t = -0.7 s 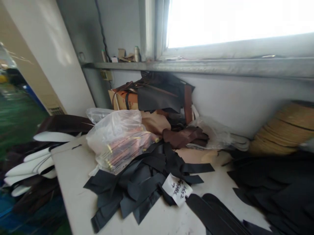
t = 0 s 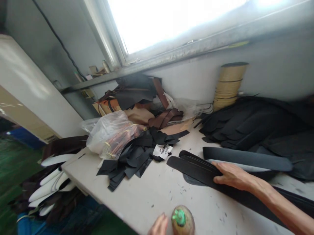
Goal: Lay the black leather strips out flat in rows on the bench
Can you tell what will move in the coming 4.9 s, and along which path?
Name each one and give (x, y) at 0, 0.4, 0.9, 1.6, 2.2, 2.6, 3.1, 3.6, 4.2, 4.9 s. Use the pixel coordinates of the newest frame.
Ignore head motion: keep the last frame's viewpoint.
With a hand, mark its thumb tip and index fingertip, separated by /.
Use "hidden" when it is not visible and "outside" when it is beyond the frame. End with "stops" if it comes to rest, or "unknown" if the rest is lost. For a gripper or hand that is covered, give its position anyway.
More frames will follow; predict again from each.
glue bottle with green nozzle: (182, 221) (167, 203) (153, 193) stops
long black leather strip: (248, 157) (251, 162) (252, 172) (253, 165) (227, 172) stops
long black leather strip: (245, 185) (269, 211) outside outside outside outside (247, 212) (230, 179) stops
long black leather strip: hidden hidden hidden hidden hidden hidden outside (260, 231) (267, 220) (256, 209)
left hand: (176, 219)/(173, 207) (172, 209)/(160, 192) outside/(195, 213) (218, 230)/(209, 199) (220, 230)/(211, 199) (218, 231)/(208, 201) outside/(224, 234) outside/(224, 234) outside outside
right hand: (216, 179)/(211, 172) (220, 194)/(217, 184) outside/(220, 213) (246, 170)/(231, 165) (247, 179)/(232, 170) outside/(234, 223) (239, 196)/(243, 203) (239, 221)/(241, 215) (234, 198)/(235, 200) (230, 208)/(231, 206)

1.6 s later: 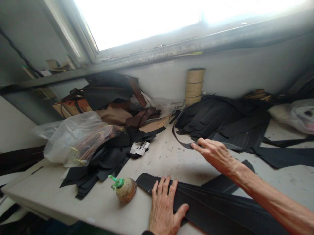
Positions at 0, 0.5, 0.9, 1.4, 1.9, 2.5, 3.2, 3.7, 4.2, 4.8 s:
long black leather strip: (206, 146) (191, 156) stops
long black leather strip: (221, 206) (221, 206) (218, 212) (201, 183) (192, 161) stops
long black leather strip: hidden hidden hidden (210, 203) (211, 194) (214, 184) (206, 178) (203, 172) stops
long black leather strip: hidden hidden hidden hidden hidden (214, 209) (214, 209) (221, 197) (217, 189) (215, 191)
long black leather strip: hidden hidden hidden hidden hidden hidden hidden (216, 226) (216, 226) outside
left hand: (184, 204)/(178, 181) (184, 203)/(178, 181) (183, 205)/(175, 183) (187, 222)/(186, 205) (187, 222)/(186, 206) (187, 227)/(189, 218) (189, 234)/(190, 219) outside/(190, 220) outside/(191, 231) outside
right hand: (203, 151)/(193, 150) (205, 159)/(196, 154) (203, 216)/(196, 195) (199, 173)/(202, 178) (199, 192)/(200, 188) (196, 176)/(197, 178) (193, 184)/(194, 183) (194, 188)/(196, 191) (194, 184)/(191, 182) (216, 221)/(207, 224)

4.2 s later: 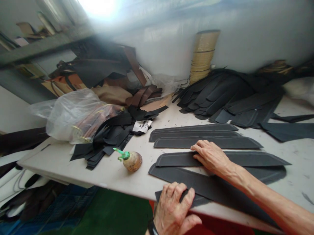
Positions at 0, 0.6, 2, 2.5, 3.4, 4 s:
long black leather strip: (206, 142) (206, 142) (206, 142) (206, 142) (209, 152) (207, 152)
long black leather strip: (221, 159) (219, 161) (219, 161) (224, 169) (218, 173) (218, 173)
long black leather strip: (221, 189) (234, 204) (243, 197) (232, 192) stops
left hand: (203, 222)/(194, 191) (183, 221)/(189, 212) (169, 212)/(176, 204) (177, 170)/(182, 162) (178, 160)/(177, 148) (177, 159)/(174, 144)
right hand: (197, 156)/(194, 154) (218, 184)/(209, 186) (230, 181)/(215, 175) (212, 157)/(205, 149) (200, 140)/(197, 131) (195, 137)/(196, 127)

